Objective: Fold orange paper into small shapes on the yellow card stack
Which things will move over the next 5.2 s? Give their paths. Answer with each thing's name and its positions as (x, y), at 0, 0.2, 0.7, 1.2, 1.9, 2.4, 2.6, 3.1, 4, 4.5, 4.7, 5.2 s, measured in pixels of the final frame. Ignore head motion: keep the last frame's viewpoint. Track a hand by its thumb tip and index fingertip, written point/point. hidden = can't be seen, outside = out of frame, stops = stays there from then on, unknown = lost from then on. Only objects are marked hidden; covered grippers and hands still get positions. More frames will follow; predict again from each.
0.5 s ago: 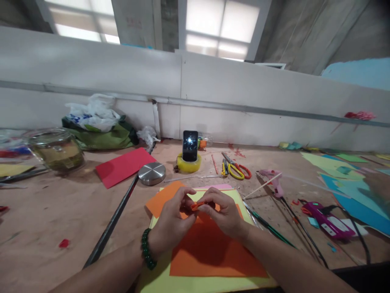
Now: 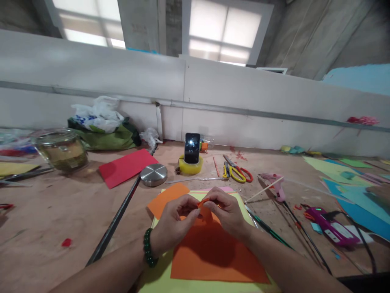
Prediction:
left hand: (201, 210)/(201, 209) (202, 212)/(202, 212) (201, 210)/(203, 210) (201, 209)/(200, 210) (199, 210)/(205, 208) (201, 208)/(205, 209) (199, 209)/(207, 209) (199, 212)/(204, 213) (197, 209)/(199, 217) (197, 209)/(194, 219) stops
right hand: (204, 201)/(203, 206) (204, 201)/(203, 206) (205, 201)/(204, 207) (205, 200)/(204, 206) (206, 198)/(204, 204) (204, 202)/(202, 205) (205, 201)/(201, 202) (205, 203)/(196, 202) (202, 204)/(196, 204) (200, 206)/(197, 210) (200, 206)/(198, 210) (199, 204)/(203, 211)

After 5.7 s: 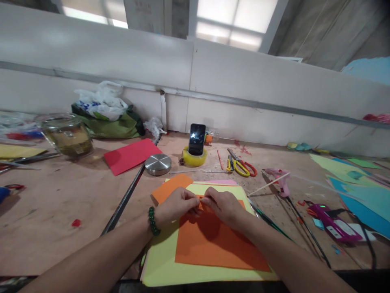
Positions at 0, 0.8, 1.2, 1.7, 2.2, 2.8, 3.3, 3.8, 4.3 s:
folded orange paper strip: (201, 203) (200, 204) (201, 207) (201, 206) (201, 206) (207, 183) (208, 184) stops
left hand: (203, 204)/(200, 212) (209, 209)/(199, 211) (209, 214)/(198, 219) (212, 213)/(199, 220) (211, 215)/(198, 216) (204, 191)/(199, 196) (205, 191)/(201, 197) stops
right hand: (202, 198)/(206, 202) (200, 203)/(212, 209) (198, 210)/(208, 213) (197, 211)/(208, 212) (196, 211)/(207, 212) (210, 191)/(209, 184) (210, 191)/(207, 189) (209, 193)/(204, 191) (207, 193)/(205, 192)

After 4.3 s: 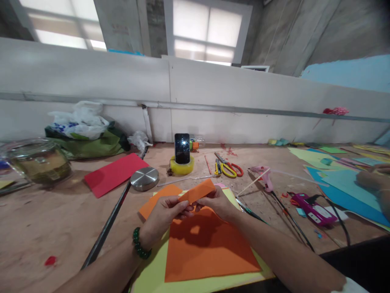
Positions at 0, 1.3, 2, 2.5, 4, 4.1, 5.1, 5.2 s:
folded orange paper strip: (197, 193) (196, 199) (195, 210) (196, 210) (192, 212) stops
left hand: (193, 202)/(192, 208) (195, 214)/(190, 216) (200, 220)/(191, 226) (201, 222)/(190, 231) (200, 224)/(188, 229) (200, 223)/(188, 229) (199, 224)/(188, 231) (198, 224)/(187, 232)
right hand: (193, 202)/(192, 201) (202, 188)/(204, 188) (198, 201)/(200, 206) (200, 201)/(200, 205) (199, 202)/(197, 196) (199, 201)/(198, 194) (195, 210)/(198, 198) (195, 210)/(197, 197)

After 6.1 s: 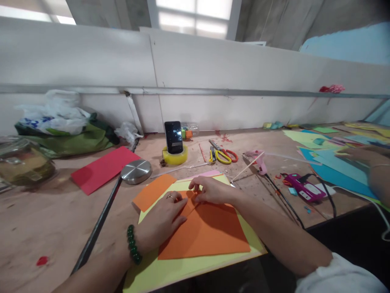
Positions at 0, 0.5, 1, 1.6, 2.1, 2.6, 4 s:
left hand: (185, 215)/(188, 210) (183, 216)/(190, 209) (182, 215)/(186, 215) (176, 217)/(186, 218) (183, 246)/(187, 222) (184, 245)/(188, 227) (183, 249)/(188, 229)
right hand: (195, 201)/(189, 191) (197, 201)/(188, 194) (197, 203)/(188, 199) (199, 203)/(189, 198) (194, 205)/(193, 196) (181, 211)/(191, 193) (191, 205)/(195, 198)

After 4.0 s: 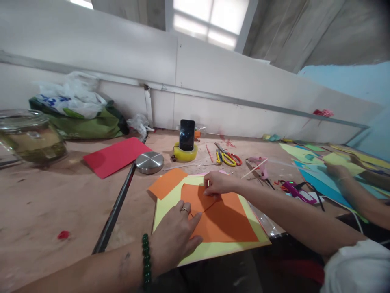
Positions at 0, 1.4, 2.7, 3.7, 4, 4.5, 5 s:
right hand: (202, 197)/(206, 192) (200, 201)/(212, 200) (211, 199)/(221, 196) (191, 209)/(200, 203) (204, 197)/(207, 191) (189, 211)/(198, 204) (213, 194)/(211, 190)

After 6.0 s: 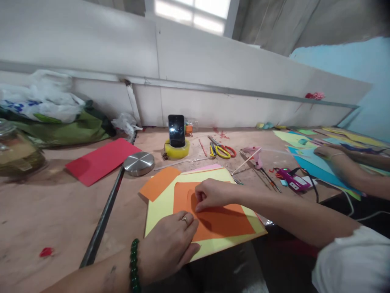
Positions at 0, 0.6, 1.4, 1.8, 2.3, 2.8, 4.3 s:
left hand: (195, 241)/(197, 230) (193, 246)/(194, 236) (189, 220)/(190, 226) (188, 247)/(188, 258) (188, 218)/(187, 209) (178, 204)/(191, 194) (186, 207)/(193, 206)
right hand: (197, 211)/(200, 203) (197, 208)/(204, 198) (194, 200)/(191, 189) (195, 207)/(188, 188) (198, 193)/(204, 190) (201, 199)/(202, 204) (201, 203)/(199, 205)

